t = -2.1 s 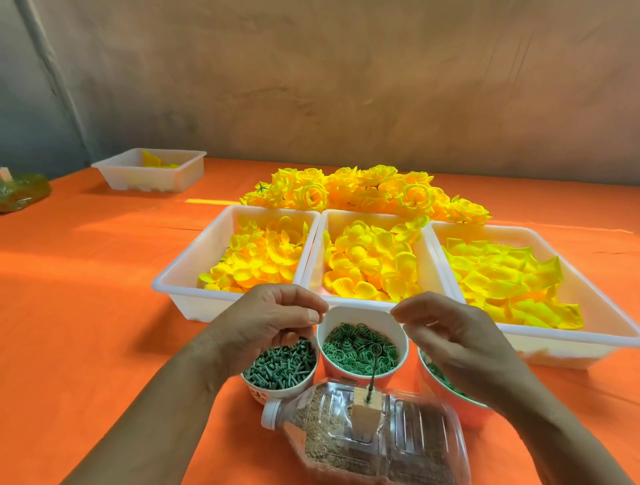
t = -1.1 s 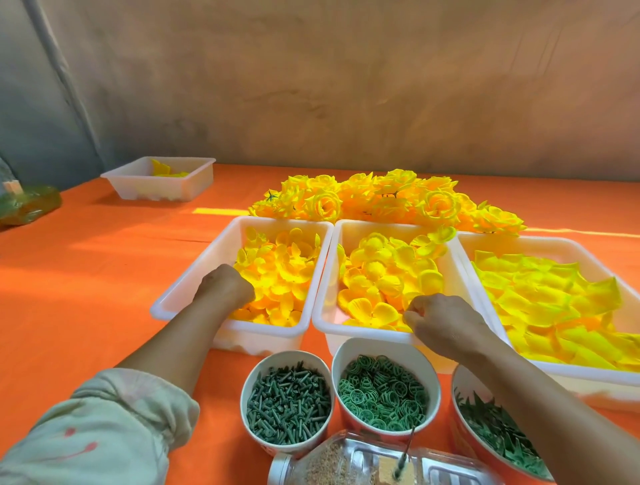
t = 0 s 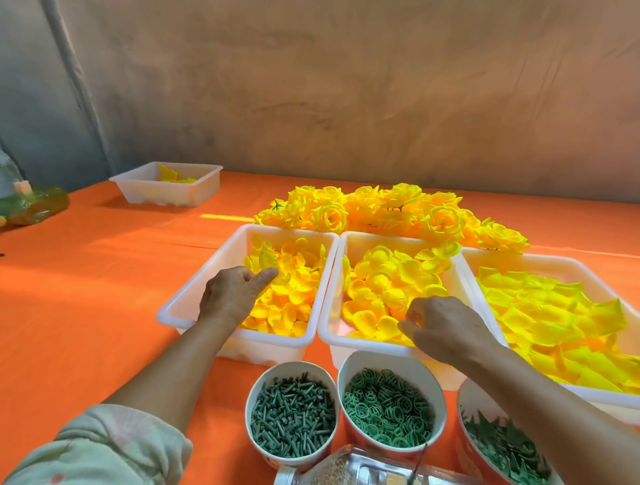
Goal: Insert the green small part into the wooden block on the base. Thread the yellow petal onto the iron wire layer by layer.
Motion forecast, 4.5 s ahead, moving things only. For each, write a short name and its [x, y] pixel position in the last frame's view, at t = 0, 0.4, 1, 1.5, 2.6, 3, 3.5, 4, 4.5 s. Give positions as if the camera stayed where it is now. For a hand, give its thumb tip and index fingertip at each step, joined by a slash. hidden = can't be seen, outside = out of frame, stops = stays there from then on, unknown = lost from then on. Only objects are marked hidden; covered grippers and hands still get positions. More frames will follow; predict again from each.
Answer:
small yellow four-lobed petal: hidden [285, 272] [314, 269] [332, 269] [417, 333] [427, 405] [421, 421] [425, 425] [426, 431]
left hand: [274, 266]/[247, 295] [288, 281]/[258, 302] [280, 274]/[249, 299] [281, 274]/[260, 267] [407, 331]/[398, 295] [424, 405]/[412, 348] [406, 416]/[407, 371] [426, 417]/[409, 374] [412, 426]/[410, 377]
right hand: [398, 315]/[408, 319] [292, 269]/[297, 268] [321, 266]/[313, 259] [336, 257]/[332, 252] [413, 326]/[422, 303] [423, 397]/[426, 361] [419, 404]/[416, 376] [420, 404]/[419, 369] [424, 408]/[427, 368]

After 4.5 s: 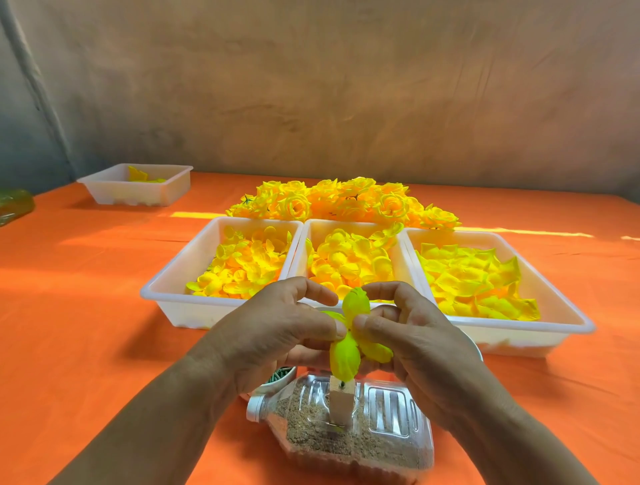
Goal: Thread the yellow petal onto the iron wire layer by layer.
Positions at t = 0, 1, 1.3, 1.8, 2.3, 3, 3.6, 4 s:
small yellow four-lobed petal: [351, 333] [348, 334] [348, 335] [347, 342] [348, 358] [346, 382] stops
left hand: [341, 330]/[342, 302] [345, 342]/[343, 302] [340, 343]/[342, 303] [333, 341]/[347, 319] [338, 364]/[342, 335] [332, 378]/[337, 359] [386, 401]/[387, 361] [387, 392]/[379, 391]
right hand: [348, 317]/[352, 293] [348, 319]/[353, 295] [348, 319]/[353, 293] [346, 322]/[349, 298] [344, 336]/[347, 320] [343, 365]/[349, 341] [381, 305]/[379, 317] [383, 299]/[382, 308]

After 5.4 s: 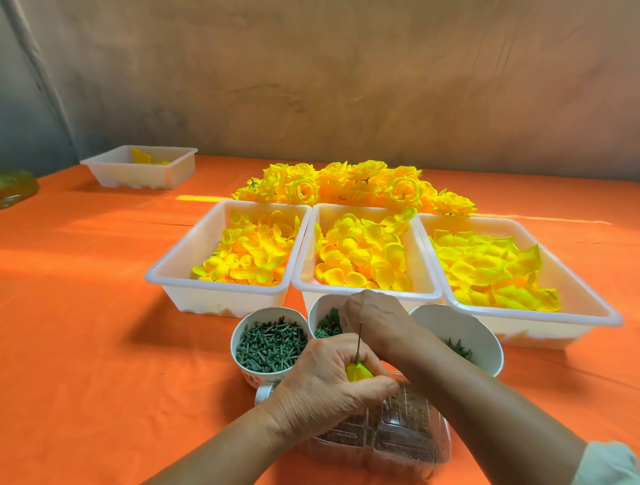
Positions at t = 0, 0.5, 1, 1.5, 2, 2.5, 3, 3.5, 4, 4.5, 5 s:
small green plastic ring: hidden hidden [362, 298] [366, 327] [368, 310] [362, 322] [362, 323] [359, 334] [357, 353] stops
left hand: [398, 385]/[384, 382] [396, 380]/[383, 378] [398, 379]/[385, 379] [402, 380]/[380, 379] [402, 378]/[381, 381] [397, 380]/[379, 380] [398, 378]/[380, 381] [395, 377]/[375, 385] [388, 380]/[385, 371] [386, 378]/[385, 369] [385, 379]/[377, 363]

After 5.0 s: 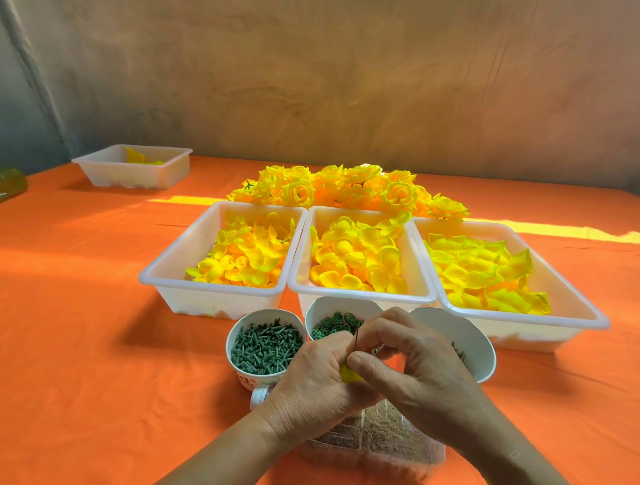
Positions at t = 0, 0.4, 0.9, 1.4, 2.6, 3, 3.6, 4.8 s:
left hand: [382, 381]/[374, 365] [354, 388]/[367, 341] [340, 357]/[358, 337] [343, 360]/[352, 338] [380, 345]/[382, 360] unknown
right hand: [351, 360]/[352, 361] [349, 361]/[347, 352] [348, 367]/[345, 361] [348, 371]/[348, 361] [397, 330]/[381, 318] unknown

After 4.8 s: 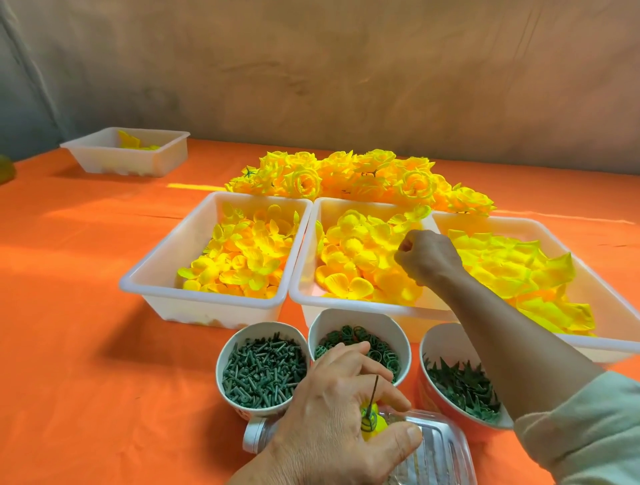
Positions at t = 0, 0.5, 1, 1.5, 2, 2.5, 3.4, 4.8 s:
large yellow four-lobed petal: hidden [402, 247] [396, 242] [394, 228] [394, 276] [371, 302] [392, 391] [392, 392]
left hand: [425, 431]/[419, 394] [424, 432]/[418, 399] [432, 434]/[425, 392] [285, 285]/[349, 312] [341, 247]/[352, 284] [350, 301]/[338, 251] [374, 386]/[367, 315] [378, 386]/[375, 322]
right hand: [406, 253]/[401, 252] [414, 246]/[421, 239] [410, 246]/[417, 242] [408, 233]/[422, 234] [411, 277]/[431, 281] [452, 269]/[432, 254] [385, 359]/[385, 322] [383, 374]/[380, 334]

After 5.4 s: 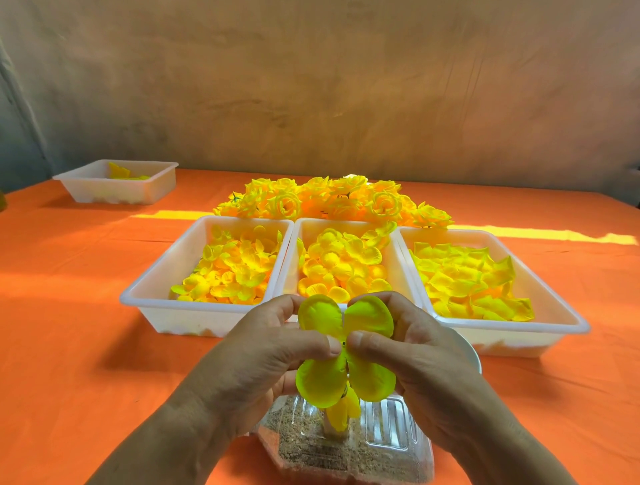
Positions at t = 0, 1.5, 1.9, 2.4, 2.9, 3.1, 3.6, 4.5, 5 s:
large yellow four-lobed petal: [345, 347] [342, 380] [341, 384] [343, 387] [341, 396] [343, 394] [347, 407] stops
left hand: [339, 357]/[340, 313] [336, 379]/[341, 345] [332, 389]/[342, 360] [334, 394]/[346, 366] [334, 394]/[328, 363] [317, 361]/[313, 312] [391, 403]/[381, 397] unknown
right hand: [347, 344]/[341, 313] [346, 368]/[342, 338] [344, 368]/[345, 346] [343, 366]/[344, 338] [347, 379]/[350, 362] [369, 347]/[374, 338] [385, 329]/[384, 324] [375, 256]/[380, 243] [373, 239]/[378, 246]

